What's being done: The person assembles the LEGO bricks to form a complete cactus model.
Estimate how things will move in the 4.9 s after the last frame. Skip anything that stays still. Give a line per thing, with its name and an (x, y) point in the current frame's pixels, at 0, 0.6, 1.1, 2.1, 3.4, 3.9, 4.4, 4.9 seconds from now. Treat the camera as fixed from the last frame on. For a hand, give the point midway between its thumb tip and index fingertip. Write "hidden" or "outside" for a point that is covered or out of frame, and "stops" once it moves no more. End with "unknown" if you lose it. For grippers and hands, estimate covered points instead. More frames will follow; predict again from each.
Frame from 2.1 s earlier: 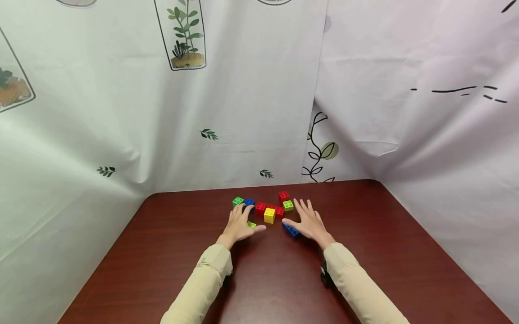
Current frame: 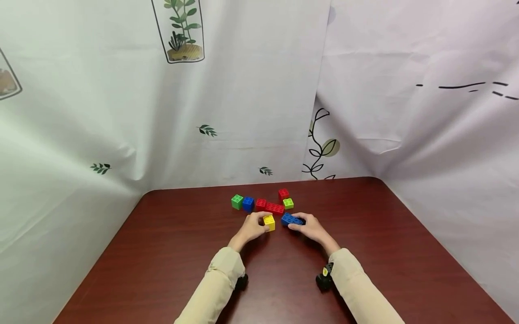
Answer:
long blue brick: (292, 221) (290, 217) (288, 216) (279, 221) (275, 223) stops
right hand: (287, 223) (284, 218) (282, 214) (272, 220) (268, 222) stops

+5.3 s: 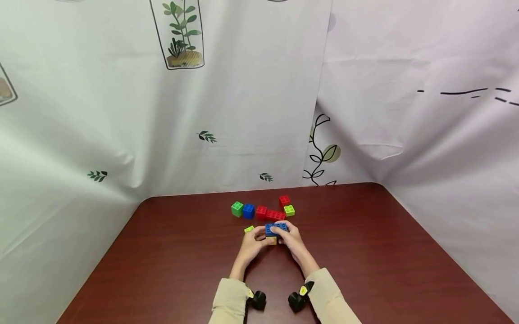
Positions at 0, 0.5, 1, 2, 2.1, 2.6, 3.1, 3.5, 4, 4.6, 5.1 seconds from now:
right hand: (270, 228) (285, 217) (294, 205) (287, 208) (287, 208) (286, 210) (287, 209) (289, 208) (289, 206) (286, 205) (283, 206)

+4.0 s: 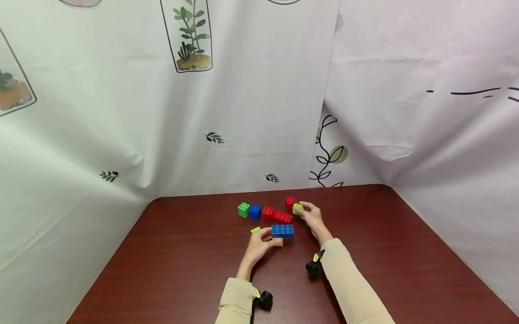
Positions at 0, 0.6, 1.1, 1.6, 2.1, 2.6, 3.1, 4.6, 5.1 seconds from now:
lime green square brick: (298, 209) (295, 208) (292, 209) (288, 211) (286, 217) (284, 220) (278, 224) stops
right hand: (295, 207) (293, 205) (289, 207) (284, 209) (282, 216) (279, 219) (274, 223) (271, 226) (271, 227)

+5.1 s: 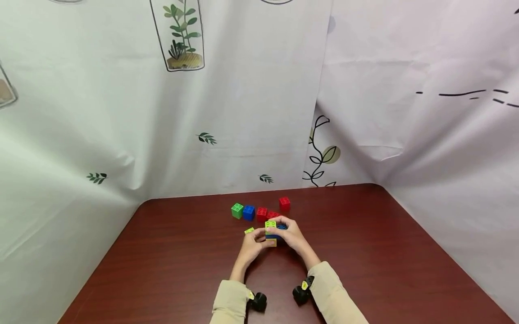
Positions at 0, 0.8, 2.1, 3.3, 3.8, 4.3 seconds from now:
right hand: (265, 228) (265, 227) (280, 214) (277, 220) (279, 216) (281, 211)

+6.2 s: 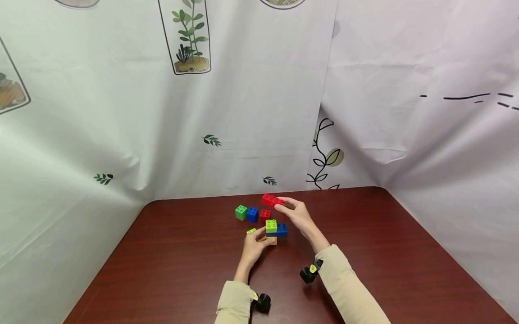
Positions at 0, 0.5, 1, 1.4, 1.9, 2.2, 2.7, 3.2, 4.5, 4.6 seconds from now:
long red brick: (272, 202) (268, 206) (264, 211) (262, 216) (266, 219) stops
right hand: (273, 204) (267, 209) (264, 214) (263, 218) (266, 221) stops

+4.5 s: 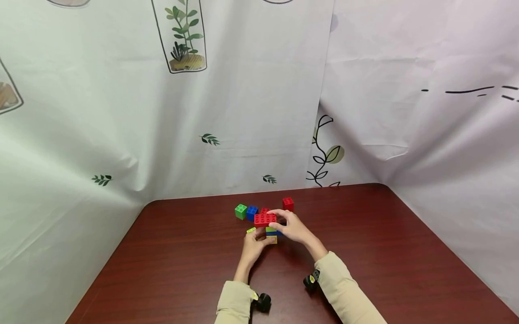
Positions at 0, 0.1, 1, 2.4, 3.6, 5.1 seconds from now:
left hand: (270, 235) (269, 235) (269, 235) (269, 235) (266, 236) (234, 216)

